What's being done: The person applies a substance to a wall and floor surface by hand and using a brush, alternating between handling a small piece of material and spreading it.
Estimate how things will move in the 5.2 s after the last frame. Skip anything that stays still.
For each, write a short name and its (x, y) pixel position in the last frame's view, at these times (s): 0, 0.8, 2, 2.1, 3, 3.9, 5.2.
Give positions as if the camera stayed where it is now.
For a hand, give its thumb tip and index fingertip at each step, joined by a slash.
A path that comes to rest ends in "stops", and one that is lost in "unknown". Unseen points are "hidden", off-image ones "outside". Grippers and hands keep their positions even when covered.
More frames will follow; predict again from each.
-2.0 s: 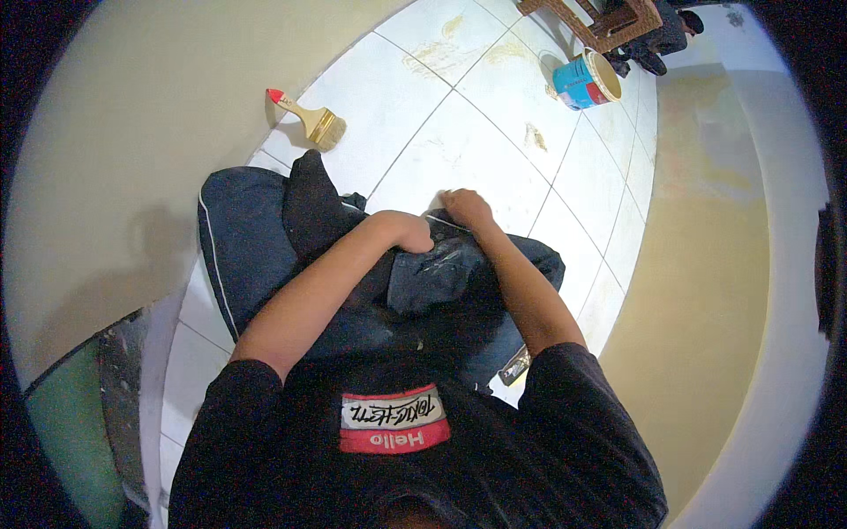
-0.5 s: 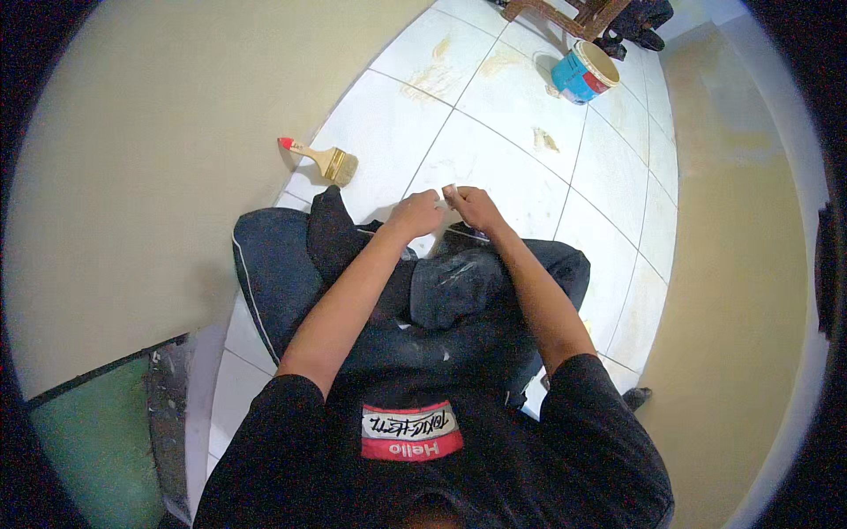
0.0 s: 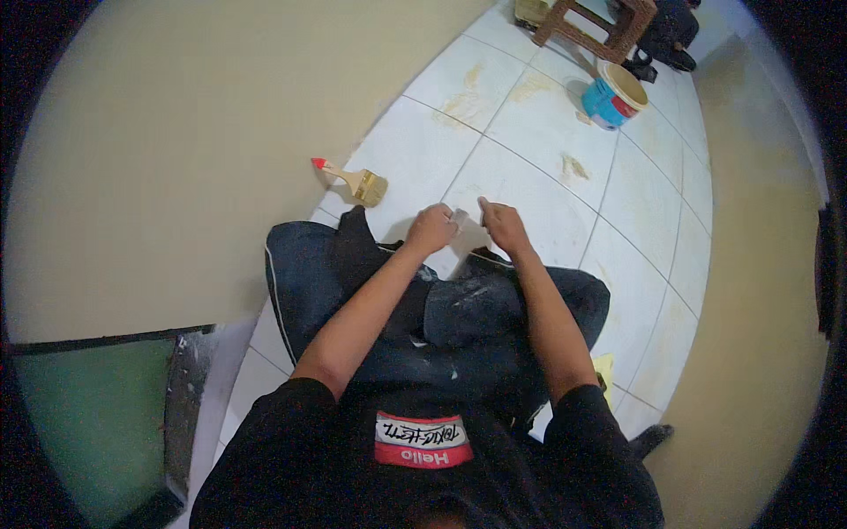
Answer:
small folded piece of sandpaper: (459, 216) (460, 232) (422, 269) (423, 267) (433, 270) (449, 264) (444, 260)
left hand: (455, 223)/(448, 220) (462, 232)/(459, 229) (430, 278)/(410, 255) (430, 277)/(411, 251) (437, 274)/(415, 215) (451, 267)/(434, 209) (449, 266)/(424, 213)
right hand: (482, 202)/(484, 219) (467, 233)/(472, 238) (470, 276)/(467, 270) (469, 274)/(466, 267) (469, 245)/(483, 248) (467, 230)/(484, 245) (469, 233)/(491, 243)

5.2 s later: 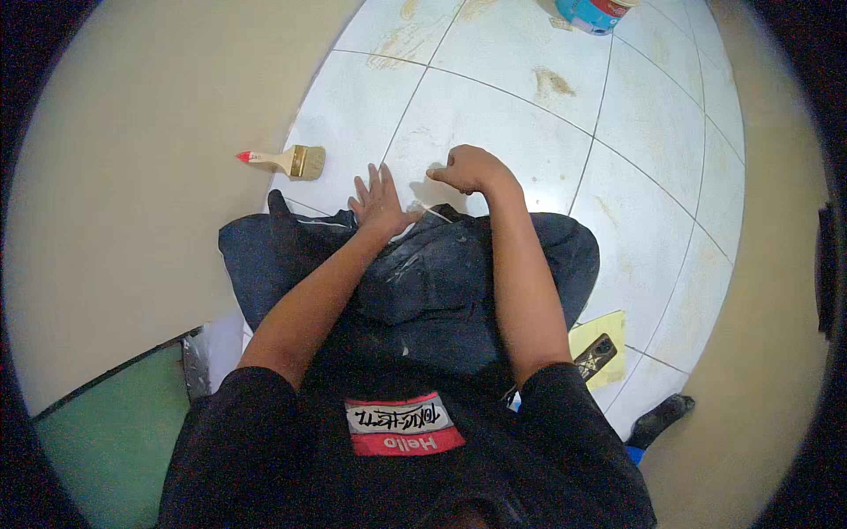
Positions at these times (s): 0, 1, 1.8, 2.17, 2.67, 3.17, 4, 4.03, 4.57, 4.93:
small folded piece of sandpaper: (414, 212) (411, 199) (428, 194) (423, 204) (448, 198) (432, 214) (412, 203) (411, 208) (406, 197) (403, 190)
left hand: (422, 216)/(381, 167) (420, 204)/(362, 158) (437, 198)/(385, 150) (432, 202)/(381, 158) (453, 201)/(403, 155) (444, 213)/(405, 162) (418, 205)/(385, 152) (419, 203)/(386, 149) unknown
right hand: (428, 177)/(460, 182) (442, 161)/(461, 167) (480, 137)/(491, 146) (472, 134)/(483, 144) (479, 153)/(490, 161) (486, 150)/(492, 162) (479, 90)/(481, 106) (481, 88)/(482, 104) (473, 87)/(478, 101) (468, 94)/(478, 106)

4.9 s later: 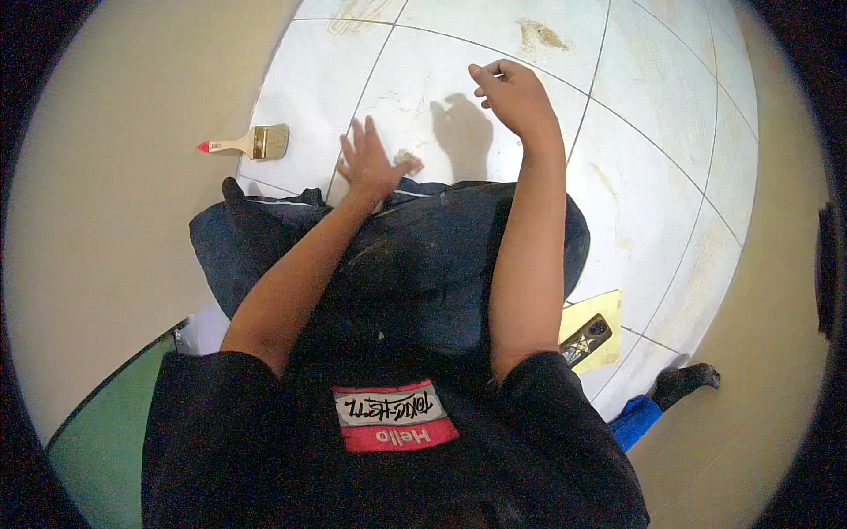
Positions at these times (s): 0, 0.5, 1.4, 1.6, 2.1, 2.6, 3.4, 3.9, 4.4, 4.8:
small folded piece of sandpaper: (408, 163) (400, 167) (411, 156) (428, 154) (447, 129) (463, 134) (459, 132) (441, 130) (416, 129) (425, 129)
left hand: (419, 159)/(366, 111) (414, 168)/(356, 122) (421, 156)/(364, 113) (434, 154)/(383, 113) (420, 96)/(415, 103) (427, 101)/(424, 108) (464, 130)/(455, 132) (440, 127)/(430, 125) (410, 121)/(403, 119) (418, 129)/(413, 127)
right hand: (468, 66)/(480, 77) (459, 71)/(473, 83) (473, 73)/(485, 93) (480, 81)/(490, 97) (463, 111)/(482, 116) (459, 140)/(480, 125) (460, 141)/(467, 124) unknown

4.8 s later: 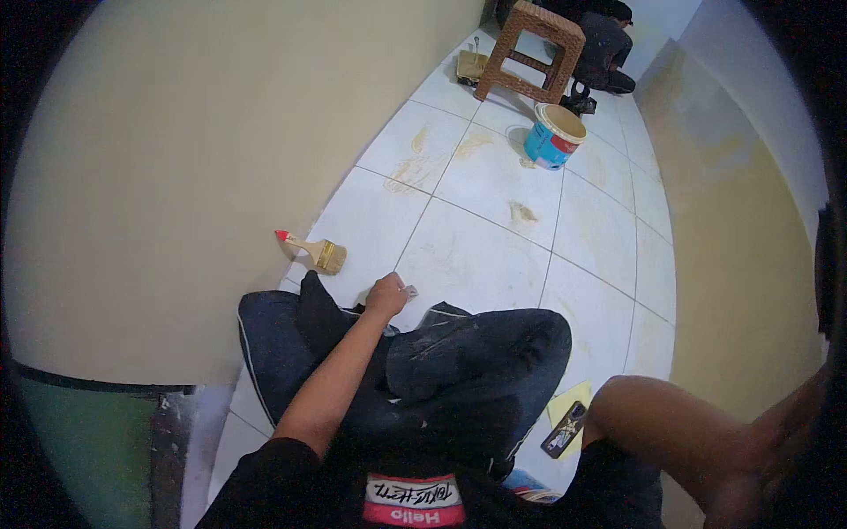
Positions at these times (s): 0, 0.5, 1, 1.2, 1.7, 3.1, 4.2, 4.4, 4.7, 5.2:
wooden paintbrush with red tip: (315, 250) (315, 250) (315, 250) (315, 250) (315, 250) (315, 250) (341, 184) (445, 215) (454, 239) (454, 245)
small folded piece of sandpaper: (409, 291) (411, 292) (429, 285) (416, 287) (421, 289) (425, 279) (422, 283) (427, 282) (412, 279) (407, 268)
left hand: (405, 290)/(400, 288) (406, 294)/(402, 293) (427, 292)/(420, 286) (414, 277)/(414, 285) (418, 285)/(410, 288) (422, 287)/(422, 279) (415, 283)/(418, 291) (421, 278)/(428, 278) (423, 283)/(423, 283) (401, 271)/(408, 266)

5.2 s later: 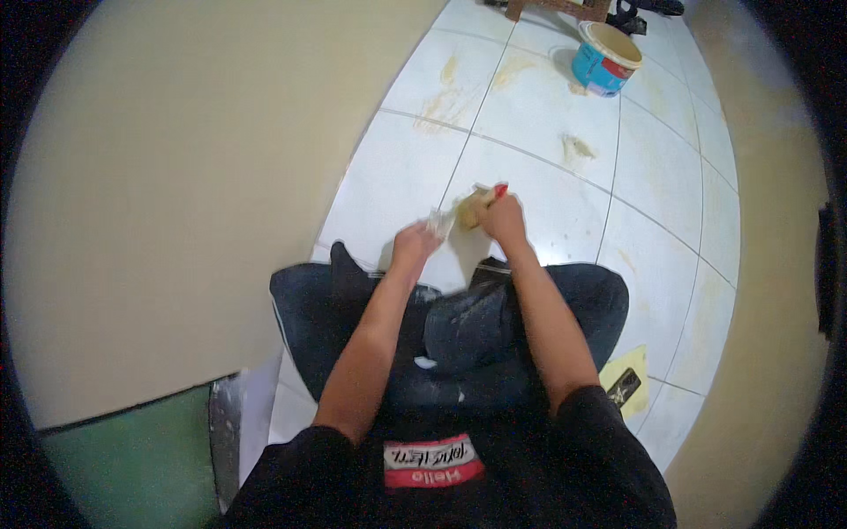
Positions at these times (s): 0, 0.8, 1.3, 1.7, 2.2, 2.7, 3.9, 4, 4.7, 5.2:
wooden paintbrush with red tip: (482, 204) (454, 211) (473, 214) (451, 206) (475, 214) (418, 251) (530, 197) (509, 203) (527, 184) (568, 199)
small folded piece of sandpaper: (438, 222) (433, 217) (427, 220) (412, 220) (431, 225) (392, 233) (400, 259) (396, 266) (405, 277) (403, 285)
left hand: (430, 228)/(439, 221) (428, 221)/(431, 209) (418, 217)/(428, 213) (406, 215)/(415, 208) (425, 224)/(434, 216) (379, 232)/(390, 226) (389, 263)/(394, 252) (383, 268)/(390, 257) (398, 277)/(397, 277) (393, 282)/(391, 283)
right hand: (478, 203)/(489, 192) (448, 219)/(449, 213) (462, 192)/(461, 197) (447, 197)/(450, 191) (470, 204)/(472, 195) (409, 251)/(418, 244) (522, 196)/(524, 187) (498, 205)/(498, 192) (521, 187)/(519, 173) (560, 198)/(558, 187)

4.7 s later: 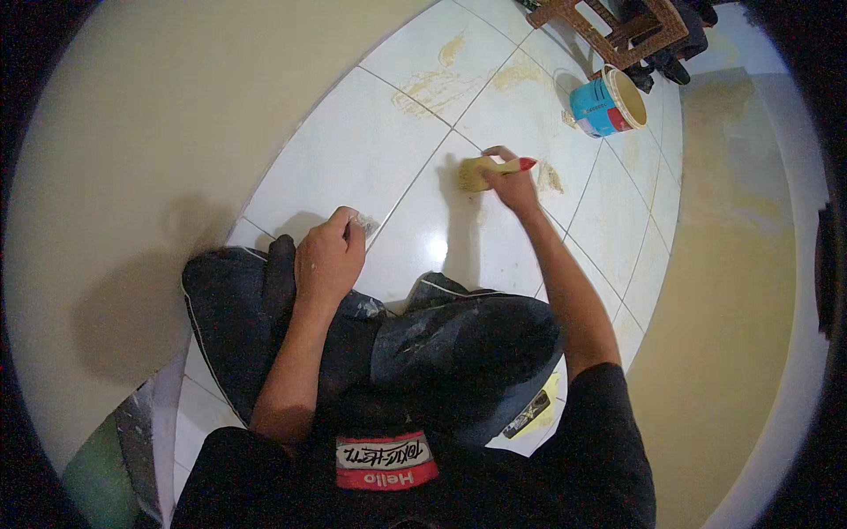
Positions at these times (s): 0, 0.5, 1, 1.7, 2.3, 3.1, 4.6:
wooden paintbrush with red tip: (491, 171) (519, 195) (447, 259) (478, 235) (488, 168) (527, 154) (565, 209)
small folded piece of sandpaper: (363, 222) (359, 229) (338, 237) (344, 237) (338, 235) (336, 237) (328, 236)
left hand: (357, 220)/(353, 221) (351, 225)/(345, 224) (330, 227)/(326, 228) (336, 228)/(329, 231) (332, 225)/(324, 228) (329, 224)/(321, 229) (323, 225)/(317, 224)
right hand: (482, 170)/(484, 158) (511, 192)/(511, 182) (442, 263)/(439, 256) (470, 238)/(469, 234) (482, 166)/(483, 168) (526, 150)/(524, 141) (558, 214)/(558, 210)

